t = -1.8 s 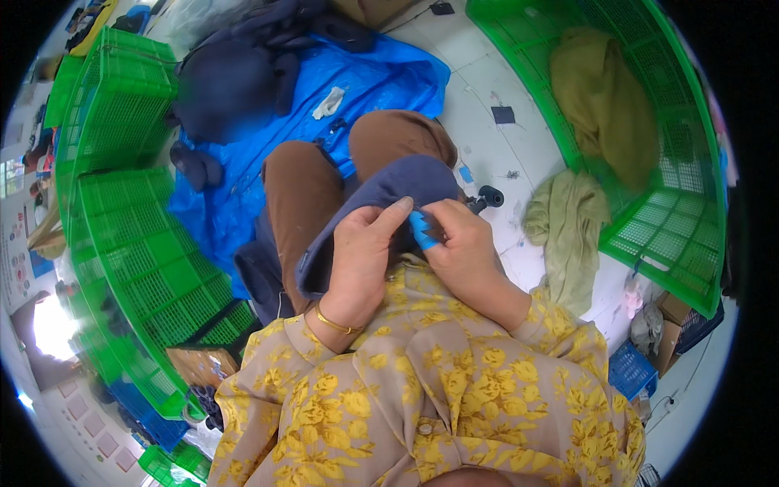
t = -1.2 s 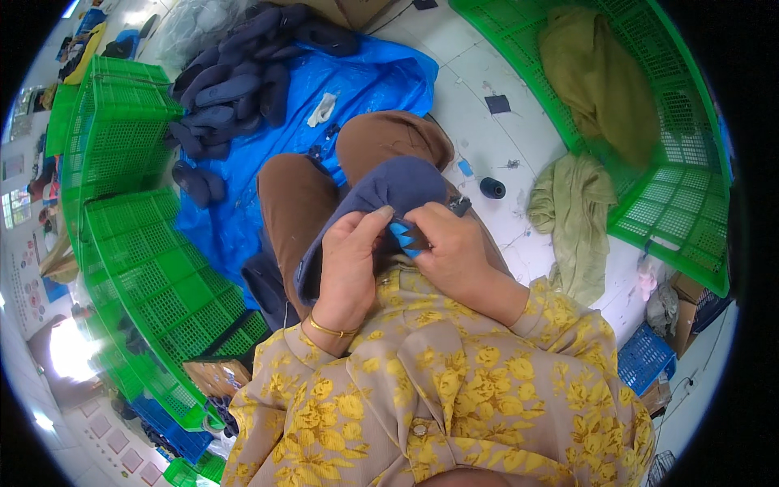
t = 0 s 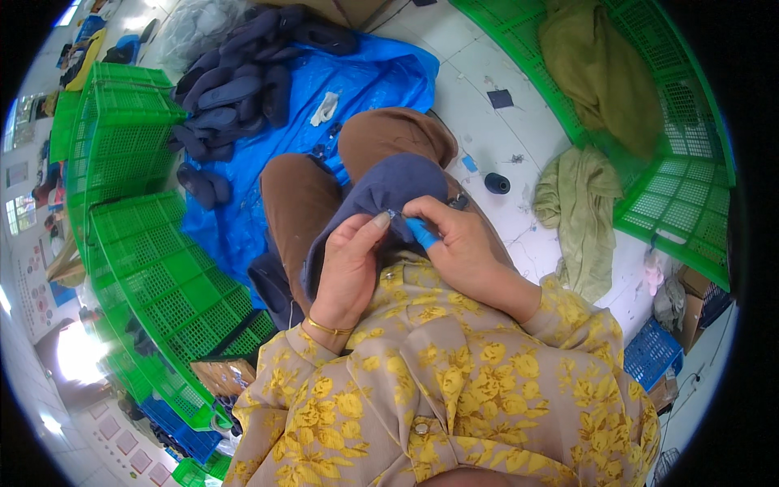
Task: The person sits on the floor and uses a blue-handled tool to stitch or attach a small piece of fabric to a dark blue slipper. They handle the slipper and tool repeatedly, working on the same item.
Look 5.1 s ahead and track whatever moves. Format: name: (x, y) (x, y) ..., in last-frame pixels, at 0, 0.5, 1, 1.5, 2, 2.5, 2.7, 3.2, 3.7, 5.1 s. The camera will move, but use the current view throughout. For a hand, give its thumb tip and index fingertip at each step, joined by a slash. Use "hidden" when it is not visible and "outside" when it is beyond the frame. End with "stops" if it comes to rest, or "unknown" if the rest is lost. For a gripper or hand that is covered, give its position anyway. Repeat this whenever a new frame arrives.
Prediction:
dark blue slipper with bow: (370, 207) (369, 209) (368, 212) (366, 217) (366, 219) (368, 230) stops
black thread snips: (455, 206) (456, 204) (454, 215) (466, 180) (480, 134) hidden (626, 121) (455, 229) (449, 213) (453, 178)
sewing needle with thread: (398, 215) (398, 216) (406, 199) (416, 176) (428, 149) (419, 190) (415, 204) (408, 232) hidden hidden
left hand: (381, 217)/(384, 226) (384, 222)/(391, 225) (387, 227)/(396, 219) (392, 229)/(401, 224) (395, 231)/(401, 233) (397, 235)/(397, 248) (396, 234)/(395, 245) (395, 236)/(393, 244) (401, 237)/(394, 239) (402, 231)/(416, 232)
right hand: (428, 236)/(409, 215) (424, 231)/(410, 213) (429, 242)/(419, 223) (417, 224)/(407, 197) (450, 132)/(441, 120) unknown

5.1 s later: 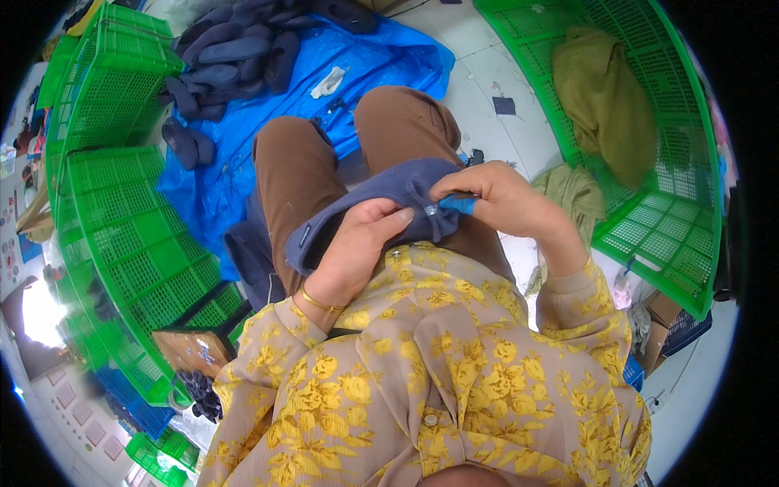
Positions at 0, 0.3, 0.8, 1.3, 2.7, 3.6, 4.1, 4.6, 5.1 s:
dark blue slipper with bow: (375, 202) (374, 201) (370, 202) (368, 203) (300, 193) (307, 193) stops
black thread snips: (471, 166) (471, 167) (491, 153) (427, 199) (387, 199) (366, 216) (361, 219) stops
left hand: (413, 210)/(426, 213) (411, 212)/(420, 213) (410, 215)/(416, 209) (411, 223)/(418, 211) (315, 267)/(305, 243) (317, 273)/(307, 263) stops
right hand: (462, 200)/(434, 194) (443, 203)/(437, 181) (445, 198)/(421, 175) (433, 222)/(399, 213) (373, 217)/(361, 205) (363, 254)/(338, 250) (363, 254)/(332, 254) (373, 256)/(334, 256) (365, 255)/(330, 256)

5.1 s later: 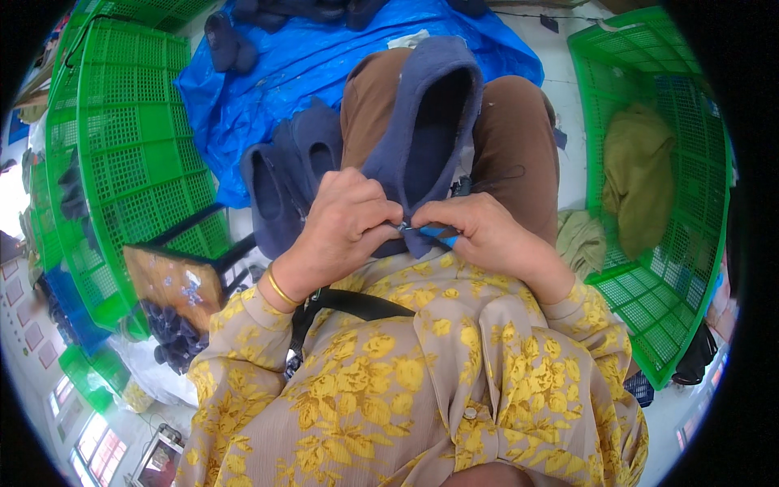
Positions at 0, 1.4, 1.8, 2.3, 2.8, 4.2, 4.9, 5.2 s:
black thread snips: (459, 196) (440, 209) (457, 215) (521, 214) (485, 220) (450, 200) (481, 181) (492, 203)
sewing needle with thread: (409, 228) hidden hidden hidden (427, 224) hidden hidden hidden
left hand: (392, 232)/(393, 221) (390, 223)/(395, 211) (389, 224)/(395, 213) (397, 232)/(392, 219) (377, 232)/(390, 226) (373, 227)/(386, 221) (378, 229)/(389, 218) (384, 229)/(389, 221)
right hand: (449, 231)/(416, 220) (426, 234)/(418, 229) (426, 237)/(407, 236) (490, 209)/(483, 191) (448, 240)/(446, 229) (430, 224)/(418, 202) (433, 190)/(430, 182) (456, 225)/(444, 213)

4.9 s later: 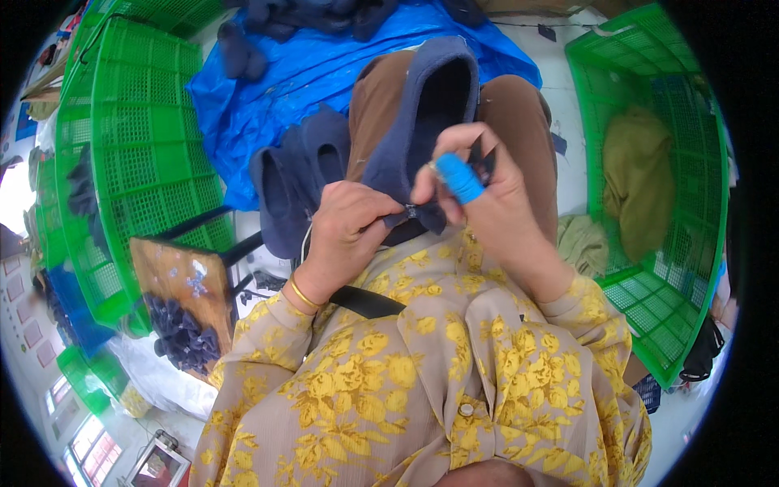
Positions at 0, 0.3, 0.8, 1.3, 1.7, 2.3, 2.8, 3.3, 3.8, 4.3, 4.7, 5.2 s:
dark blue slipper with bow: (421, 136) (424, 139) (422, 140) (419, 141) (421, 141) (424, 142) (424, 140) (436, 131) (450, 143) (465, 193) (454, 192) (475, 169)
black thread snips: (478, 163) (490, 185) (472, 196) (440, 213) (455, 213) (452, 206) (435, 196) (463, 163) (507, 171) (574, 187) (511, 209) (524, 195)
left hand: (383, 220)/(394, 209) (389, 220)/(394, 211) (385, 223)/(393, 212) (384, 224)/(393, 215) (384, 228)/(394, 219) (388, 228)/(399, 218) (387, 230)/(395, 222) (406, 227)/(414, 215) (408, 169)/(424, 158) (466, 198)/(462, 180) (435, 136)/(435, 133) (470, 143)/(465, 137)
right hand: (435, 173)/(431, 164) (458, 207)/(446, 195) (453, 232)/(433, 219) (435, 229)/(431, 223) (442, 240)/(433, 217) (437, 228)/(428, 205) (418, 223)/(404, 201) (427, 171)/(428, 159) (474, 168)/(467, 162) (544, 173)/(539, 167) (484, 224)/(484, 198) (499, 209)/(489, 189)

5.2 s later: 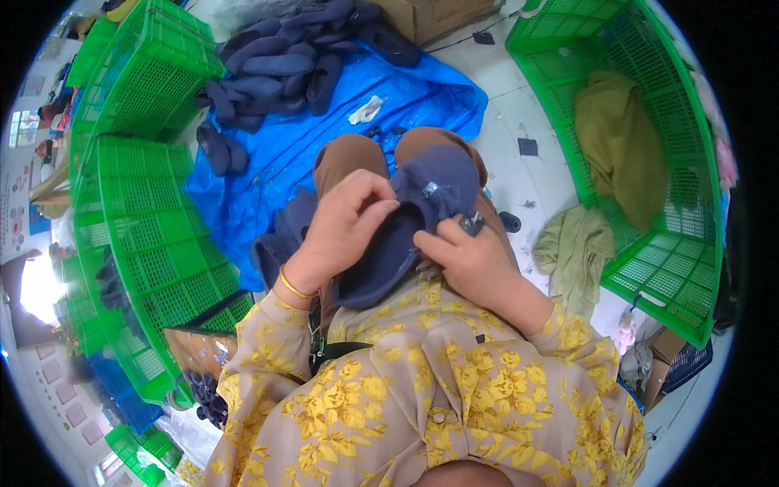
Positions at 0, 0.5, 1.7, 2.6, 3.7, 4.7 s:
dark blue slipper with bow: (404, 228) (391, 222) (397, 219) (403, 215) (418, 217) (411, 221)
black thread snips: (460, 234) (448, 232) hidden (499, 175) (509, 204) (483, 196)
sewing needle with thread: hidden hidden hidden hidden (462, 194) (434, 193)
left hand: (393, 207)/(386, 204) (334, 193)/(331, 184) (391, 157)/(385, 174) (416, 161)/(416, 169) (429, 185)/(420, 172) (420, 179)/(415, 180)
right hand: (440, 253)/(422, 240) (443, 246)/(428, 227) (588, 264)/(588, 262) (460, 189)/(457, 173) (484, 207)/(480, 198) (451, 208)/(442, 196)

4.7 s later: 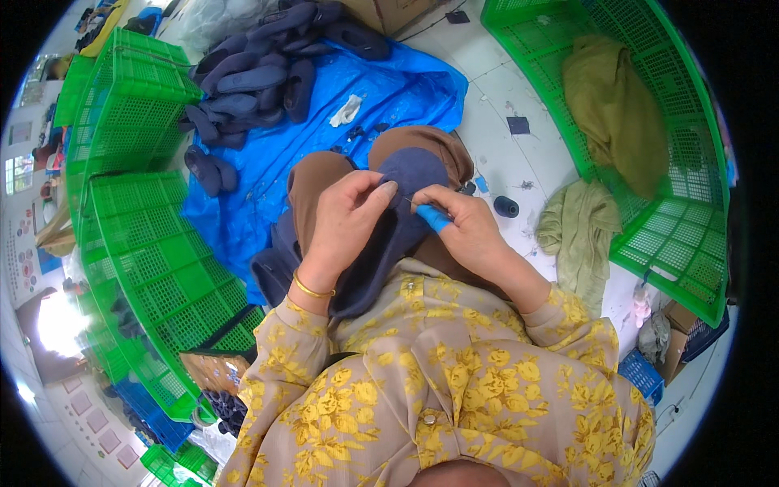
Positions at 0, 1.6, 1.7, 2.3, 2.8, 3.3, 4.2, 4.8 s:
black thread snips: (460, 196) (444, 191) (447, 187) (526, 136) hidden (555, 421) hidden hidden
sewing needle with thread: (408, 200) hidden (399, 188) (465, 149) hidden hidden hidden hidden
left hand: (390, 188)/(387, 189) (398, 194)/(403, 193) (397, 196)/(403, 190) (396, 185)/(393, 187) (401, 180)/(392, 180) (412, 204)/(403, 206) (370, 205)/(377, 208) (401, 190)/(377, 194)
right hand: (428, 213)/(417, 202) (408, 210)/(410, 181) (417, 205)/(410, 182) (502, 133)/(495, 114) unknown

